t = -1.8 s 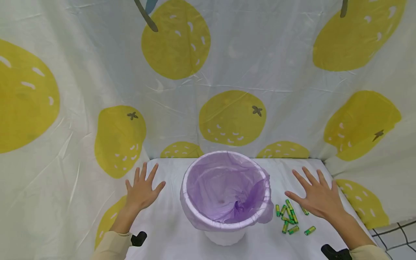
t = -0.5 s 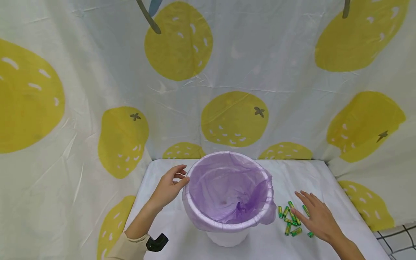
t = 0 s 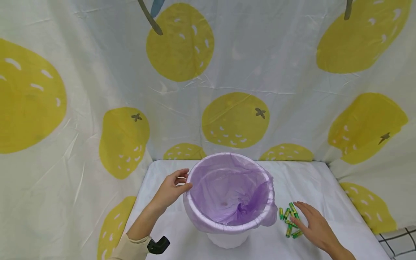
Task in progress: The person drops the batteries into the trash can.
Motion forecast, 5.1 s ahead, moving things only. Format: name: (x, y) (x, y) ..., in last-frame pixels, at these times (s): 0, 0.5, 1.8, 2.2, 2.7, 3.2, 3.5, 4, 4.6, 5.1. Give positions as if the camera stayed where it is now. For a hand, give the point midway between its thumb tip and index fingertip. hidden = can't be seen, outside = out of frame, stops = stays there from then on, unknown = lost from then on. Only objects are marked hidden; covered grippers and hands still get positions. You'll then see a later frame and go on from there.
green and yellow battery: (297, 234) (297, 234) (303, 231) (305, 226) (302, 213) (297, 197) (292, 186) (281, 174) (257, 169) (239, 167)
right hand: (297, 212) (302, 230) (303, 235) (305, 227) (303, 214) (298, 197) (294, 188) (283, 176) (260, 171) (242, 170)

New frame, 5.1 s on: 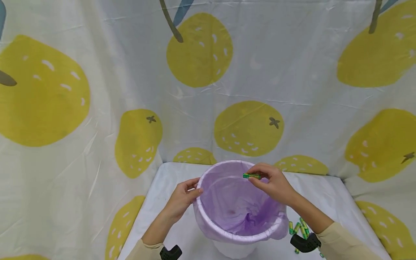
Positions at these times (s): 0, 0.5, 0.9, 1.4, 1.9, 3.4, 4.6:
green and yellow battery: (252, 176) (238, 178) hidden hidden hidden hidden hidden
right hand: (253, 178) (243, 173) (246, 172) (254, 176) (266, 180) (294, 190) (301, 218)

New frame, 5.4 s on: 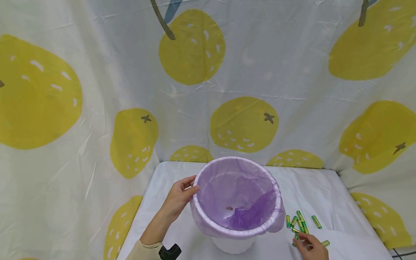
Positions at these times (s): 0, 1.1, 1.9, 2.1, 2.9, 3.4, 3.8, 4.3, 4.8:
green and yellow battery: (296, 238) (297, 239) (299, 232) (300, 228) (302, 212) (301, 193) (294, 182) (283, 172) (265, 166)
right hand: (302, 238) (306, 243) (309, 235) (308, 230) (310, 214) (309, 195) (303, 185) (292, 175) (274, 168)

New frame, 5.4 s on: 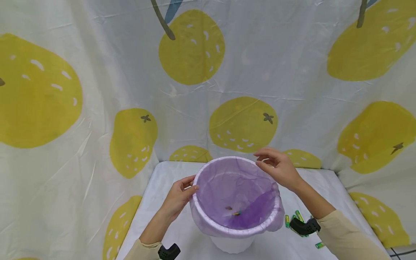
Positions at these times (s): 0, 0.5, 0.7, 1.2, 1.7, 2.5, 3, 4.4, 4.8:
right hand: (261, 161) (269, 168) (274, 171) (285, 174) (292, 181) (302, 195) (303, 209) (303, 235) (302, 234)

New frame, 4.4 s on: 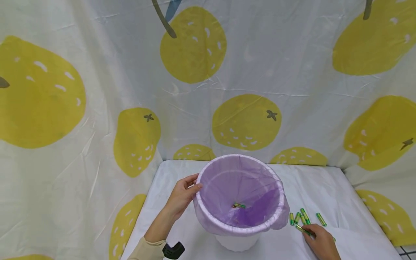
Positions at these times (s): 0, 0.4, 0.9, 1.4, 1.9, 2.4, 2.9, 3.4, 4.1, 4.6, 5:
green and yellow battery: (302, 230) (302, 229) (307, 226) (306, 218) (311, 209) (310, 200) (309, 190) (298, 178) (270, 170) (243, 168) (227, 215)
right hand: (308, 234) (308, 232) (311, 227) (309, 219) (315, 210) (315, 202) (316, 192) (305, 180) (274, 173) (247, 171) (235, 168)

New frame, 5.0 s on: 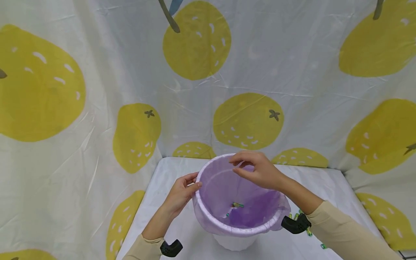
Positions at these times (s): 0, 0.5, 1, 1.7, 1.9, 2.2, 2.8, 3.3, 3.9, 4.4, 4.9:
right hand: (235, 167) (248, 174) (261, 177) (279, 180) (282, 181) (289, 182) (301, 187) (313, 196) (325, 211) (329, 222) (332, 238)

